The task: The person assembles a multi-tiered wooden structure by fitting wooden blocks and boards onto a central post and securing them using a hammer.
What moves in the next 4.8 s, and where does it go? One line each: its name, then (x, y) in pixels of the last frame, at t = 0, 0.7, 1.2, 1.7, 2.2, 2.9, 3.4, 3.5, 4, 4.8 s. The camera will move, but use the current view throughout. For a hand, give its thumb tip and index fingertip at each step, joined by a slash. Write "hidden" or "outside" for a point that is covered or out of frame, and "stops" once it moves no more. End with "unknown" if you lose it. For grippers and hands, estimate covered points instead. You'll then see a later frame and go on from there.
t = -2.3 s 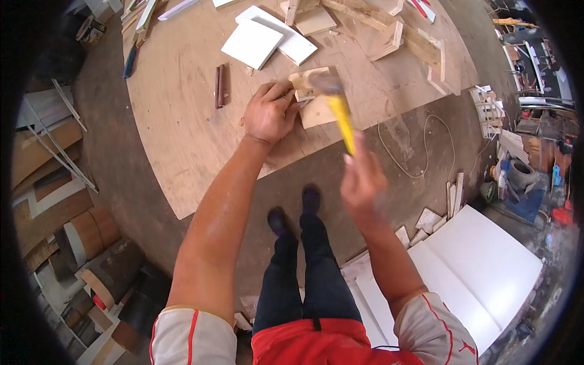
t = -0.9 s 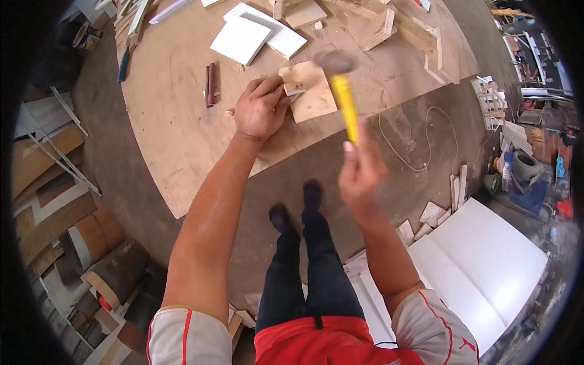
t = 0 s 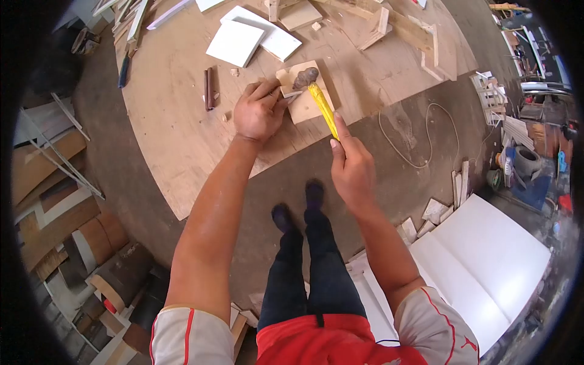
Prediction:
yellow-handled hammer: (323, 106) (324, 113) (323, 108) (347, 103) (354, 59) (368, 65) stops
square wooden block with small cleat: (304, 94) (305, 93) (304, 93) (306, 91) (309, 90) (351, 49) outside outside outside (490, 36)
left hand: (282, 102)/(282, 91) (282, 101)/(282, 91) (282, 100)/(281, 90) (283, 101)/(282, 90) (294, 97)/(286, 83) (318, 52)/(312, 41) outside outside outside (484, 53)/(477, 46)
right hand: (335, 144)/(338, 115) (330, 146)/(336, 119) (333, 143)/(339, 117) (355, 135)/(362, 109) (365, 81)/(367, 67) (369, 51)/(361, 64) outside outside (470, 9)/outside (517, 50)/(502, 31)

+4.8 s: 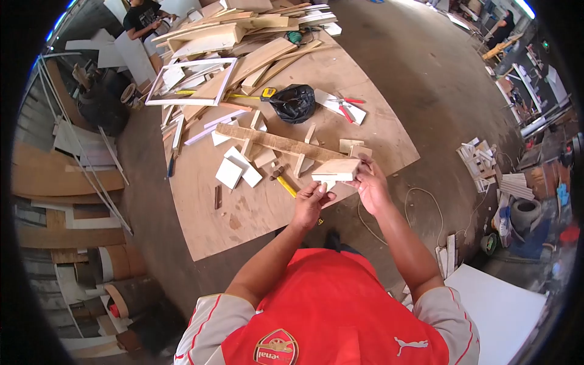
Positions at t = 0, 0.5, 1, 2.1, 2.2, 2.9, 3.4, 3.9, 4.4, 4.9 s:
square wooden block with small cleat: (336, 171) (306, 141) (279, 130) (268, 134) stops
left hand: (323, 188)/(328, 180) (288, 157)/(286, 145) (280, 148)/(282, 145) (280, 152)/(272, 151) (278, 153)/(273, 154) (263, 146)/(258, 147) (264, 147)/(259, 150) (264, 149)/(259, 151) (266, 157)/(260, 158) (255, 168)/(249, 170)
right hand: (360, 170)/(361, 154) (320, 132)/(311, 125) (286, 114)/(289, 112) (277, 142)/(280, 134) (277, 142)/(280, 137) (279, 145)/(279, 142) (280, 145)/(280, 142) (278, 145)/(280, 143) stops

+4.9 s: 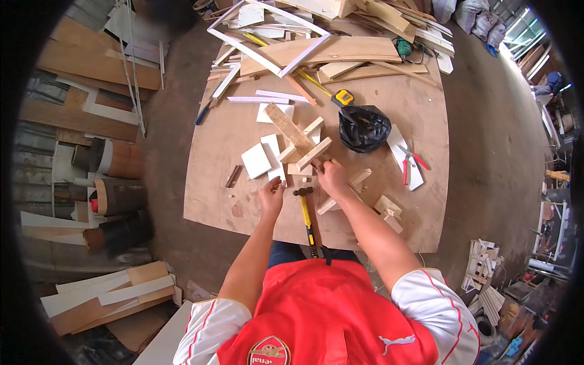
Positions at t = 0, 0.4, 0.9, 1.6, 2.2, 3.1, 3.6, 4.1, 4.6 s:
square wooden block with small cleat: (314, 153) (281, 110) (277, 110) (271, 108) (270, 107) (269, 107) (269, 108) (270, 107) (266, 114)
long wooden post with cross boards: (301, 141) (301, 141) (301, 141) (301, 141) (301, 141) (301, 141) (299, 140) (305, 146) (310, 154)
left hand: (284, 182)/(278, 177) (254, 128)/(259, 128) (260, 107)/(270, 106) (264, 128)/(261, 109) (268, 117)/(266, 110) (269, 120)/(263, 106) (273, 117)/(275, 113) (275, 113)/(279, 113) (273, 119)/(279, 117)
right hand: (318, 168)/(323, 169) (284, 126)/(289, 125) (278, 121)/(285, 121) (274, 119)/(279, 119) (275, 117)/(278, 117) (273, 120)/(280, 114) (310, 165)/(322, 156) (315, 172)/(326, 152) (332, 180)/(333, 158)

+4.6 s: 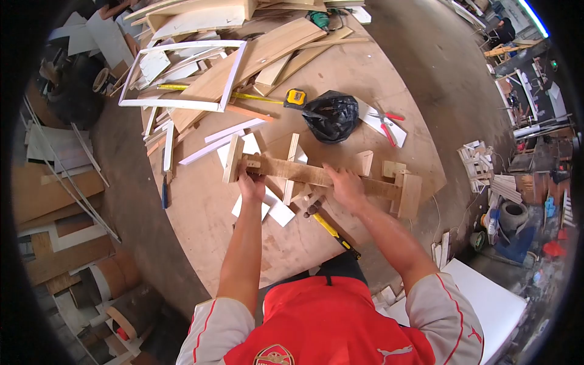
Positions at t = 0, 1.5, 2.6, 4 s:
square wooden block with small cleat: (233, 159) (265, 203) (265, 197) (266, 196)
long wooden post with cross boards: (317, 177) (346, 192) (340, 191) (337, 191)
left hand: (244, 160)/(247, 154) (278, 198)/(274, 189) (278, 194)/(273, 186) (278, 192)/(274, 185)
right hand: (338, 184)/(326, 164) (333, 114)/(332, 112) (334, 113)/(333, 111) (312, 158)/(312, 158)

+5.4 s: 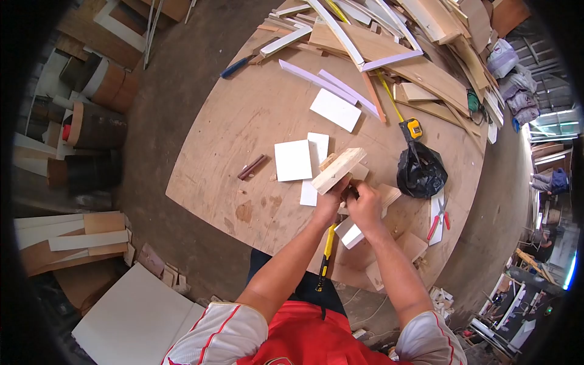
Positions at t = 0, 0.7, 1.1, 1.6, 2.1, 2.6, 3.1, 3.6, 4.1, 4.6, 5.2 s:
long wooden post with cross boards: (385, 214) (383, 215) (382, 216) (385, 229) (391, 236) stops
left hand: (345, 177)/(346, 175) (341, 174)/(341, 174) (340, 175)/(340, 175) (336, 171)/(336, 169) (340, 170)/(337, 165) (338, 171)/(338, 169) (349, 177)/(346, 171) (350, 180)/(350, 179) (350, 180)/(350, 178) (350, 179)/(350, 175) (346, 182)/(346, 179)
right hand: (349, 190)/(349, 183) (348, 188)/(347, 182) (346, 190)/(345, 184) (353, 193)/(353, 190) (363, 186)/(361, 183) (361, 188)/(359, 184) (356, 196)/(356, 185) (355, 197)/(354, 187) (355, 197)/(355, 187) (356, 195)/(353, 185) (352, 199)/(351, 188)

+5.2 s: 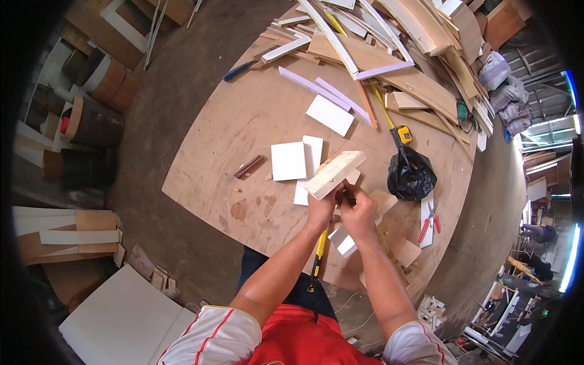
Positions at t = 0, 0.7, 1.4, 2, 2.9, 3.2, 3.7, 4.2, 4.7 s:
yellow-handled hammer: (320, 250) (320, 250) (320, 250) (320, 250) (320, 250) (320, 250) (328, 253) (370, 243) (389, 240)
square wooden block with small cleat: (335, 174) (330, 167) (329, 166) (330, 167) (326, 168) (325, 167) (334, 161) (347, 163) (349, 163)
long wooden post with cross boards: (381, 232) (384, 225) (383, 225) (384, 223) (382, 225) (370, 227) (375, 230) (385, 233) (389, 238)
left hand: (339, 180)/(339, 177) (332, 170)/(332, 168) (333, 171)/(332, 168) (335, 172)/(333, 168) (330, 172)/(331, 172) (330, 170)/(329, 170) (338, 166)/(336, 167) (351, 167)/(347, 164) (349, 166)/(345, 165)
right hand: (344, 195)/(343, 185) (353, 185)/(353, 182) (352, 186)/(350, 184) (343, 186)/(347, 185) (344, 188)/(351, 178) (335, 261)/(349, 256) (325, 273)/(334, 265) (362, 268)/(375, 255) (379, 264)/(399, 250)

